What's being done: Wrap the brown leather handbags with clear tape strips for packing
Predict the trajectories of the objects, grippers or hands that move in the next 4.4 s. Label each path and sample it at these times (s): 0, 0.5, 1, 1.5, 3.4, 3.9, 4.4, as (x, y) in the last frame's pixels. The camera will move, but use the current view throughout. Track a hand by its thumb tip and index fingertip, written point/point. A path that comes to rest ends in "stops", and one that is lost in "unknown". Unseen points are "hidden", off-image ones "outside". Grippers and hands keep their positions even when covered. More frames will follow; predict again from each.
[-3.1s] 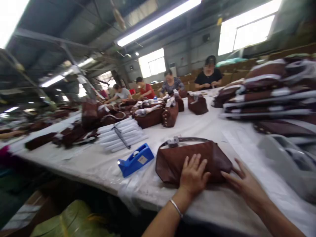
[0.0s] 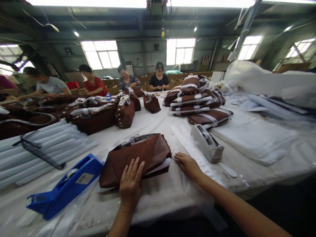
translucent wrapping strip: (193, 172) (190, 171) (194, 170) (186, 167) (175, 158) stops
left hand: (135, 175)/(143, 162) (134, 175)/(141, 162) (134, 176)/(138, 163) (133, 175)/(137, 163) unknown
right hand: (177, 160)/(173, 156) (186, 149)/(181, 146) (183, 139)/(179, 138) (173, 144)/(174, 137) unknown

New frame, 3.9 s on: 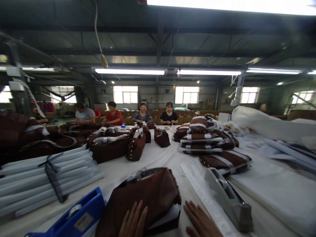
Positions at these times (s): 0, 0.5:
right hand: (187, 228)/(182, 206) (180, 213)/(178, 196)

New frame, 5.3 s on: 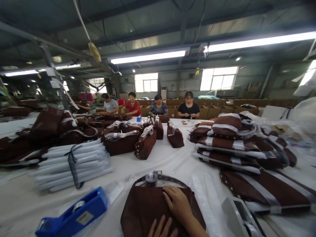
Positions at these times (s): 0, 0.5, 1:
right hand: (165, 193)/(161, 189) (232, 208)/(216, 165) (171, 184)/(166, 182)

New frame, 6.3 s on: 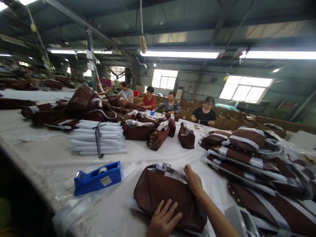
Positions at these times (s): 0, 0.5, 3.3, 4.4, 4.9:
translucent wrapping strip: (183, 173) (183, 177) (187, 186) (187, 211) (184, 204)
left hand: (175, 220)/(181, 214) (174, 219)/(181, 214) (177, 218)/(182, 212) (175, 226)/(186, 221) (177, 229)/(187, 223)
right hand: (185, 169)/(184, 170) (185, 172)/(186, 164) (188, 185)/(184, 183) outside/(182, 217) (183, 203)/(184, 187)

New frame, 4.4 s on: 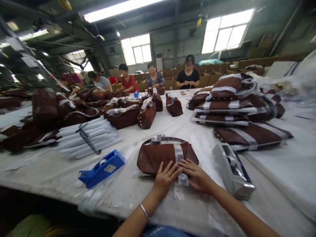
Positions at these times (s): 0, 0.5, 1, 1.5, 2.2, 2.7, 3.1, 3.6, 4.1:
translucent wrapping strip: (180, 163) (178, 160) (179, 161) (179, 161) (178, 160) (178, 157) (177, 155) (178, 154) (178, 159)
right hand: (187, 178)/(177, 169) (178, 159)/(176, 148) (187, 165)/(184, 154) (177, 194)/(176, 191) (193, 219)/(186, 212) (179, 167)/(176, 153) (178, 169)/(175, 155) (179, 169)/(176, 156) (190, 189)/(184, 175)

